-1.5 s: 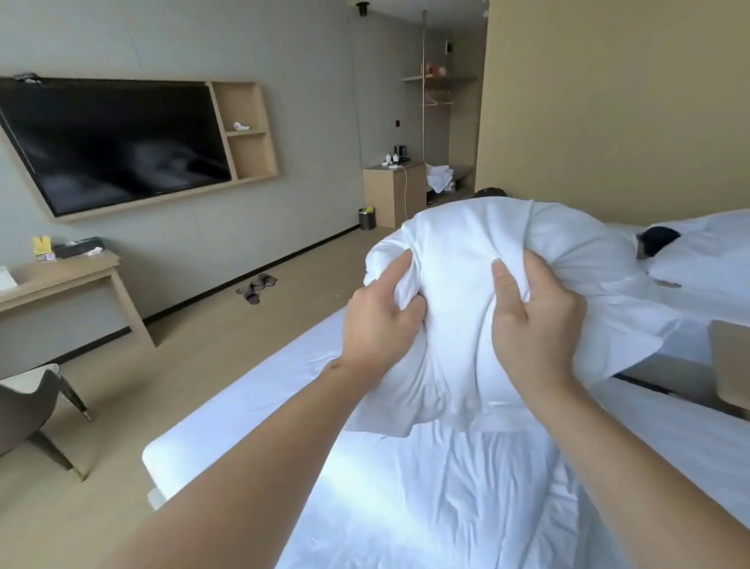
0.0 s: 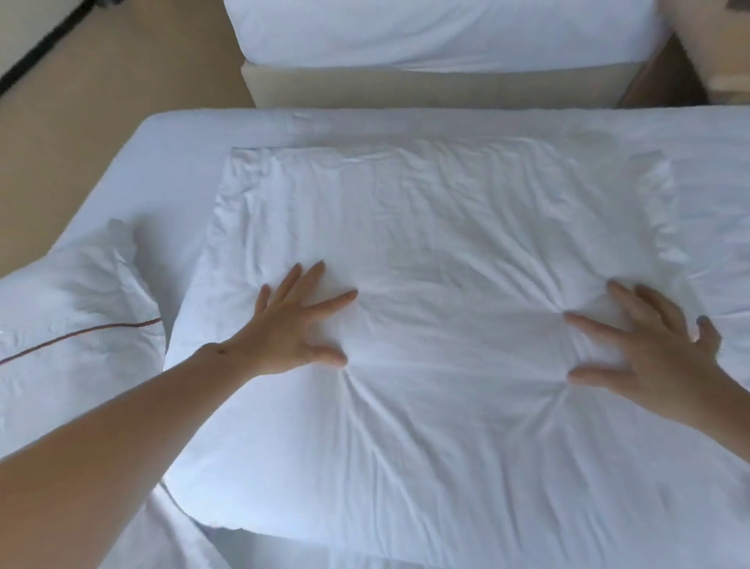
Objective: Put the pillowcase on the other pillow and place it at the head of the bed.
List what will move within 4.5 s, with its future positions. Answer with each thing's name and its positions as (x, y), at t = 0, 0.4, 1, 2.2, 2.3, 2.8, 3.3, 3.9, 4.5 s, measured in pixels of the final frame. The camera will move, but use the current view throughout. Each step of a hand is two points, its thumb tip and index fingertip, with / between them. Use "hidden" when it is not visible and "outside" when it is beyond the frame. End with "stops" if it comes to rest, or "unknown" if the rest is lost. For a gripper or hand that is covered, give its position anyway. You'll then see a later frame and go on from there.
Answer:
folded white duvet: (445, 352) (417, 320) (412, 330) (438, 375) (441, 376) (500, 385) outside hidden outside
left hand: (345, 362)/(353, 292) (268, 298)/(263, 267) (250, 315)/(250, 294) (280, 342)/(274, 308) (289, 344)/(280, 308) (366, 343)/(360, 299) unknown
right hand: (564, 370)/(567, 315) (568, 359)/(568, 317) (573, 339)/(572, 316) (617, 379)/(627, 334) (622, 382)/(625, 335) (661, 392)/(669, 353) unknown

